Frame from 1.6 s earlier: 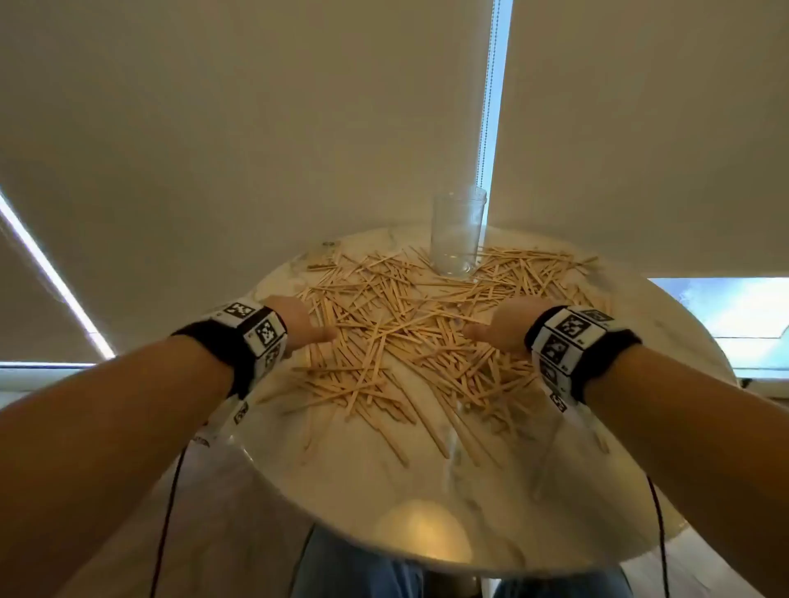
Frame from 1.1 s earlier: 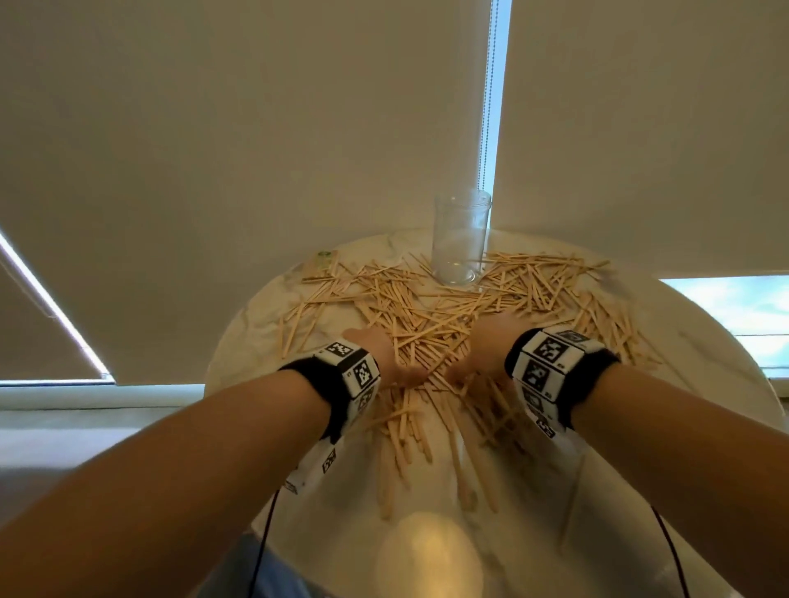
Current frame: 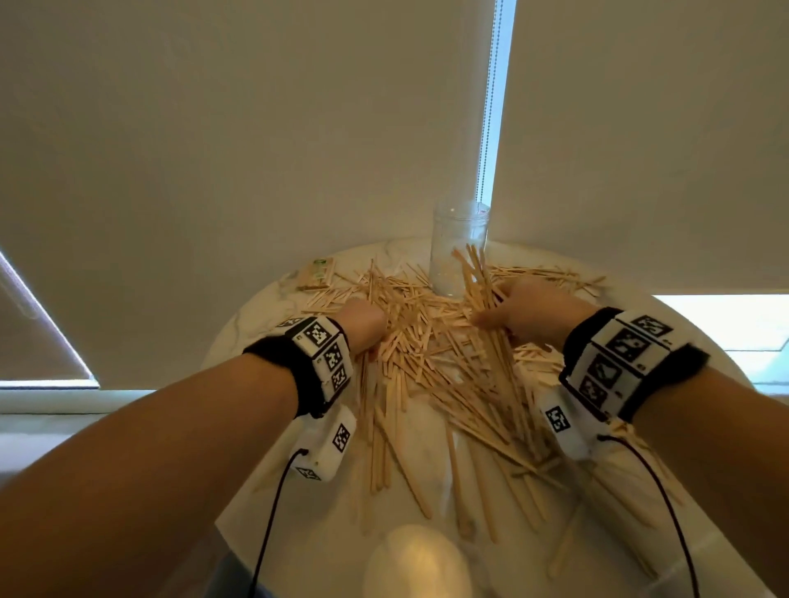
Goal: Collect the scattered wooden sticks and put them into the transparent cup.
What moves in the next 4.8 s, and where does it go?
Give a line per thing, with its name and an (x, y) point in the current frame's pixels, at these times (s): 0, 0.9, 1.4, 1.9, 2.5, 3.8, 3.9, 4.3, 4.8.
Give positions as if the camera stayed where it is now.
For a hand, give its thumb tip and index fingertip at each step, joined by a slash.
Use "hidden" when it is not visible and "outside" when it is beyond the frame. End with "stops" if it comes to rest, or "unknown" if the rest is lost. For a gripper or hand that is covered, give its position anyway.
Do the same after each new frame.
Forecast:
bundle of wooden sticks: (491, 323) (412, 277) (392, 269) (428, 269) (458, 280) (393, 230) (386, 230) (405, 233) (416, 245)
left hand: (376, 328)/(385, 337) (420, 248)/(429, 262) (396, 241)/(405, 254) (437, 240)/(443, 241) (494, 254)/(485, 266) (410, 183)/(411, 217) (403, 183)/(403, 215) (421, 199)/(425, 229) (427, 225)/(449, 241)
right hand: (471, 315)/(484, 318) (434, 302)/(420, 289) (449, 254)/(443, 262) (444, 262)/(446, 283) (449, 171)/(439, 183) (416, 324)/(421, 329) (420, 317)/(421, 324) (410, 330)/(419, 335) (424, 282)/(441, 304)

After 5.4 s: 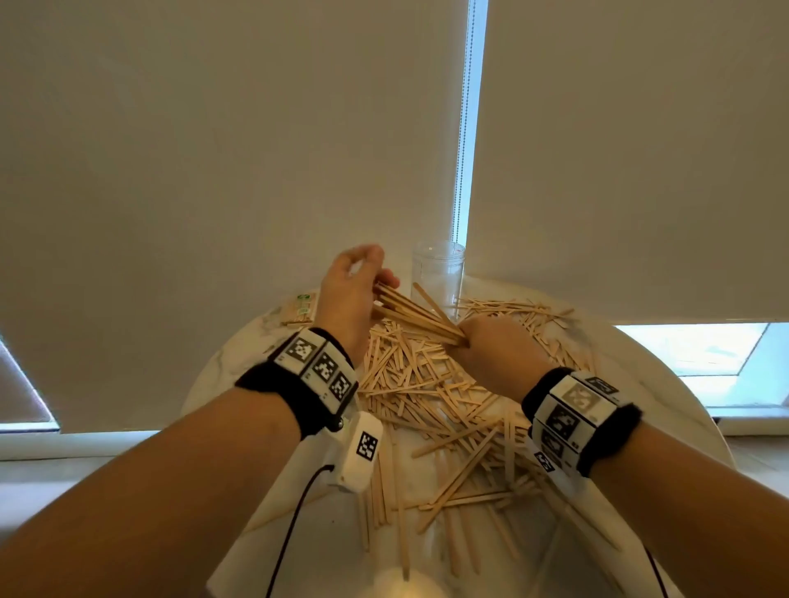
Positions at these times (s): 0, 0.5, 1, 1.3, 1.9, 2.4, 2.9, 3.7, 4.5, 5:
bundle of wooden sticks: (425, 319) (434, 333) (438, 345) (434, 336) (433, 302) (443, 248) (434, 293) stops
left hand: (379, 252)/(383, 251) (410, 264)/(432, 301) (436, 323)/(413, 352) (423, 315)/(419, 334) (426, 262)/(429, 301) (457, 263)/(413, 245) (454, 271)/(416, 251) (384, 459)/(338, 442) (437, 476)/(428, 457) (448, 463)/(424, 449)
right hand: (443, 335)/(460, 355) (444, 335)/(458, 345) (443, 353)/(452, 347) (441, 334)/(453, 336) (435, 297)/(457, 313) (446, 248)/(471, 236) (423, 244)/(425, 249) (517, 507)/(598, 517) (441, 474)/(450, 464) (462, 445)/(467, 448)

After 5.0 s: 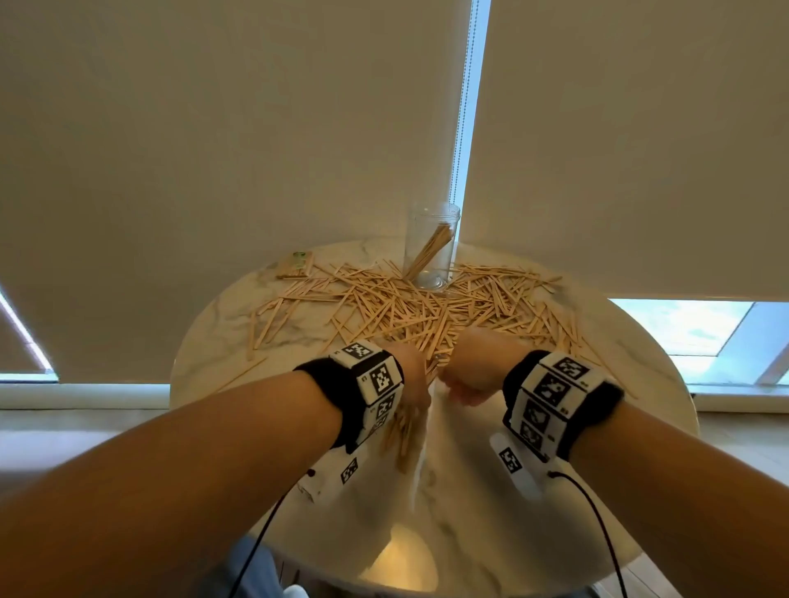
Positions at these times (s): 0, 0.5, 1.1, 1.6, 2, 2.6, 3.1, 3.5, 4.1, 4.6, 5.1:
bundle of wooden sticks: (413, 407) (408, 374) (403, 336) (396, 318) (374, 295) (423, 249) (387, 262) (395, 249) (397, 249) (394, 258) (386, 257)
left hand: (433, 398)/(411, 388) (403, 382)/(397, 372) (416, 354)/(400, 352) (389, 338)/(384, 346) (377, 307)/(374, 321) (416, 256)/(421, 266) (397, 254)/(403, 276) (399, 239)/(408, 255) (406, 233)/(415, 247) (397, 231)/(417, 241) (386, 236)/(406, 246)
right hand: (447, 383)/(451, 388) (439, 365)/(430, 368) (423, 335)/(410, 326) (425, 314)/(416, 311) (453, 275)/(454, 284) (432, 259)/(430, 280) (448, 253)/(440, 264) (395, 278)/(391, 280) (436, 239)/(438, 194) (438, 243)/(437, 244) (403, 279)/(409, 271)

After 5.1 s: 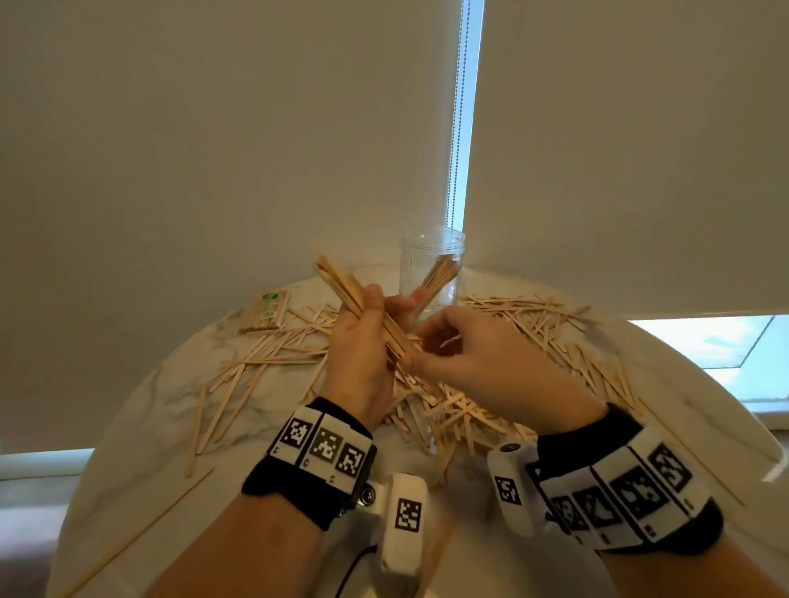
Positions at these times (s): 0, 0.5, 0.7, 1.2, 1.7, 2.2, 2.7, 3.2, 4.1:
bundle of wooden sticks: (375, 318) (421, 330) (421, 343) (447, 359) (446, 345) (445, 341) (437, 342) (445, 357) (443, 227)
left hand: (373, 286)/(402, 295) (401, 278)/(408, 280) (359, 282)/(379, 278) (452, 317)/(453, 339) (434, 302)/(434, 330) (416, 304)/(410, 300) (376, 284)/(398, 299) (440, 314)/(429, 342) (465, 254)/(398, 221)
right hand: (401, 355)/(410, 339) (431, 342)/(441, 363) (433, 361)/(447, 380) (444, 362)/(458, 355) (449, 337)/(462, 340) (454, 339)/(467, 351) (449, 345)/(468, 357) (436, 361)/(448, 348) (441, 208)/(465, 209)

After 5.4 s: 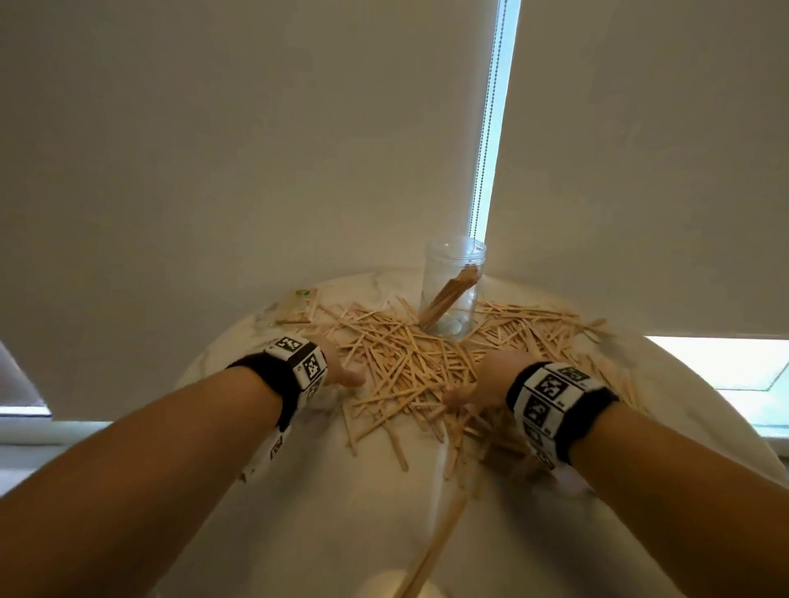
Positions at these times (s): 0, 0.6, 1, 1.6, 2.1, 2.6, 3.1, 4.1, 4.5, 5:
bundle of wooden sticks: hidden (436, 395) (448, 400) (476, 385) (435, 371) (403, 348) (376, 325) (389, 336) (406, 333) (380, 325)
left hand: (374, 379)/(324, 372) (428, 369)/(401, 376) (411, 394)/(399, 376) (389, 362)/(383, 368) (472, 313)/(458, 341) (408, 310)/(415, 324) (389, 288)/(390, 305) (399, 297)/(409, 320) (415, 305)/(428, 324) (381, 291)/(393, 315)
right hand: (438, 397)/(489, 393) (440, 394)/(466, 381) (461, 400)/(473, 390) (460, 384)/(473, 381) (434, 370)/(430, 362) (415, 359)/(431, 351) (442, 412)/(428, 391) (423, 329)/(426, 329) (414, 348)/(417, 333) (400, 431)/(413, 420)

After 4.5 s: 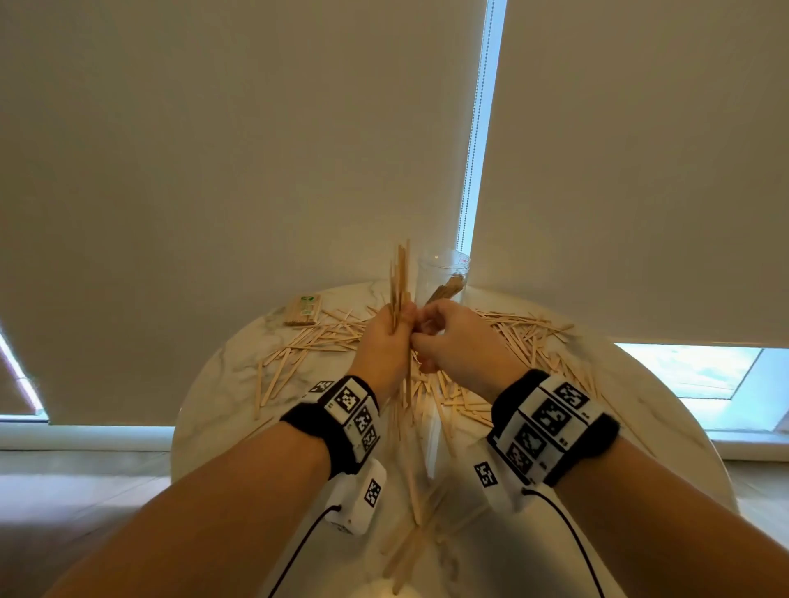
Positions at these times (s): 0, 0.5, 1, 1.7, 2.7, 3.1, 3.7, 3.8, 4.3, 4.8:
bundle of wooden sticks: (403, 323) (382, 318) (371, 307) (385, 315) (410, 322) (446, 342) (424, 374) (424, 370) (434, 342) (437, 342)
left hand: (410, 301)/(421, 318) (383, 290)/(393, 309) (380, 283)/(384, 294) (401, 303)/(403, 317) (428, 313)/(425, 322) (463, 352)/(454, 365) (427, 388)/(429, 354) (432, 386)/(437, 343) (419, 280)/(403, 281) (423, 281)/(429, 317)
right hand: (410, 334)/(412, 322) (398, 405)/(407, 397) (393, 388)/(398, 393) (418, 303)/(431, 270) (438, 272)/(434, 273) (455, 259)/(443, 298) (413, 392)/(413, 373) (418, 382)/(428, 372) (454, 356)/(476, 372) (448, 355)/(461, 364)

